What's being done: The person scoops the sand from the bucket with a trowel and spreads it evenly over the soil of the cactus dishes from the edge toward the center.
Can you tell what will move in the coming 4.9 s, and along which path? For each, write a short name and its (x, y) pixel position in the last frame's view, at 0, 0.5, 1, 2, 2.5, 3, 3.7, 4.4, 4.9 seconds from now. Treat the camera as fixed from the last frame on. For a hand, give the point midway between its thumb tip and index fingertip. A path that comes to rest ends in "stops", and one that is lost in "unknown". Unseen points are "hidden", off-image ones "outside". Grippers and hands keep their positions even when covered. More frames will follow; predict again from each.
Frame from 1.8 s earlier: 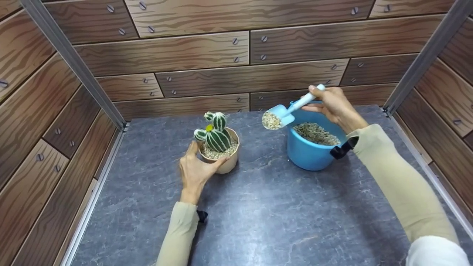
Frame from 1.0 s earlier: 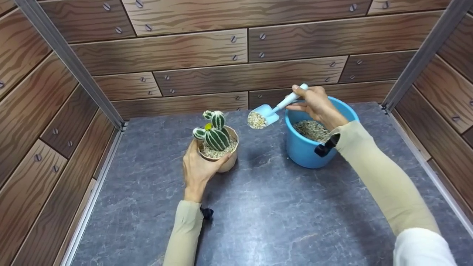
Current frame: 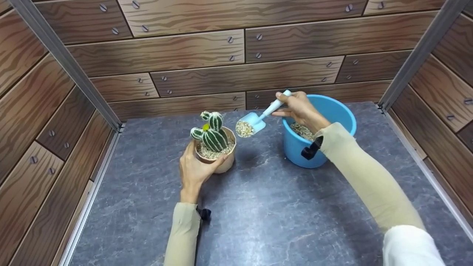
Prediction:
light blue trowel: (260, 118) (256, 120) (253, 121) (252, 122) stops
right hand: (283, 101) (277, 103) (274, 104) (270, 105) (269, 106) (269, 105) (264, 107) stops

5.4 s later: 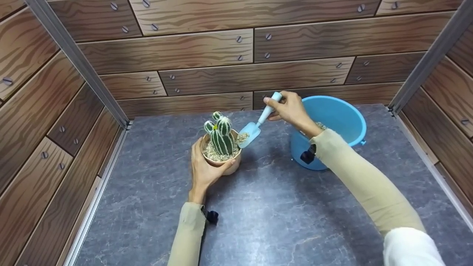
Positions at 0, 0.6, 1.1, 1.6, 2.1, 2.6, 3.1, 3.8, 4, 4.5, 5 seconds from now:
light blue trowel: (257, 124) (257, 125) (256, 125) (255, 124) (255, 124) (265, 118) (285, 107) (302, 98) (308, 97) (320, 95) (325, 101)
left hand: (226, 151) (229, 149) (224, 151) (223, 152) (222, 152) (222, 152) (223, 152) (240, 153) (248, 153) (278, 150) (302, 138)
right hand: (273, 107) (272, 107) (271, 108) (268, 106) (268, 106) (281, 100) (305, 90) (323, 82) (329, 81) (343, 77) (340, 83)

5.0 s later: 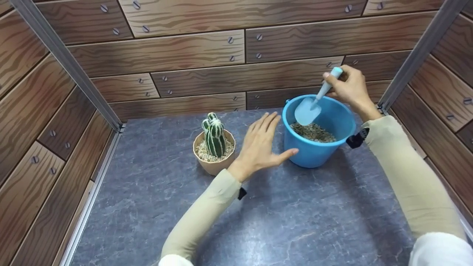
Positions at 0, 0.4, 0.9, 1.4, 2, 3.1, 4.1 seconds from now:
light blue trowel: (316, 100) (313, 105) (309, 108) (307, 110) (307, 113) (313, 118) (318, 116)
right hand: (330, 82) (321, 90) (315, 96) (313, 99) (317, 100) (329, 101) (338, 103)

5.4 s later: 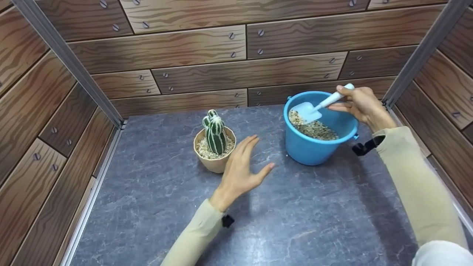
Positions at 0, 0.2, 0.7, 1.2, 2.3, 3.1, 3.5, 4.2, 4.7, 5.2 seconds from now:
light blue trowel: (317, 108) (314, 108) (303, 107) (293, 107) (274, 109) (257, 114) (252, 118) (250, 120) (249, 120) (247, 123)
left hand: (272, 153) (260, 160) (239, 163) (224, 158) (218, 150) stops
right hand: (339, 95) (336, 95) (326, 93) (316, 93) (296, 95) (279, 99) (273, 101) (271, 102) (268, 103) (265, 105)

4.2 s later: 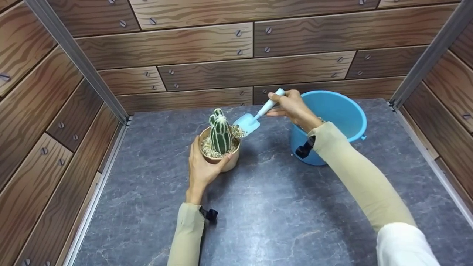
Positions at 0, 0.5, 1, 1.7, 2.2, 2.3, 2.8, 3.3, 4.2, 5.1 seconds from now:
right hand: (277, 101) (274, 102) (271, 104) (269, 103) stops

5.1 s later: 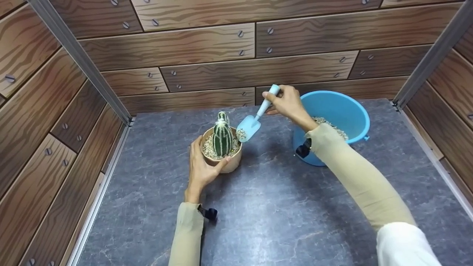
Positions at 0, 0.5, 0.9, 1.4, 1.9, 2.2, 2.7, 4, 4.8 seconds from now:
light blue trowel: (256, 117) (255, 118) (254, 118) (253, 118) (253, 118) (254, 117) (270, 107) (320, 91) (340, 102)
left hand: (223, 150) (223, 148) (222, 147) (222, 146) (221, 147) (221, 147) (223, 149) (266, 151) (307, 131)
right hand: (271, 100) (269, 101) (267, 101) (267, 102) (265, 101) (268, 100) (287, 88) (344, 74) (362, 85)

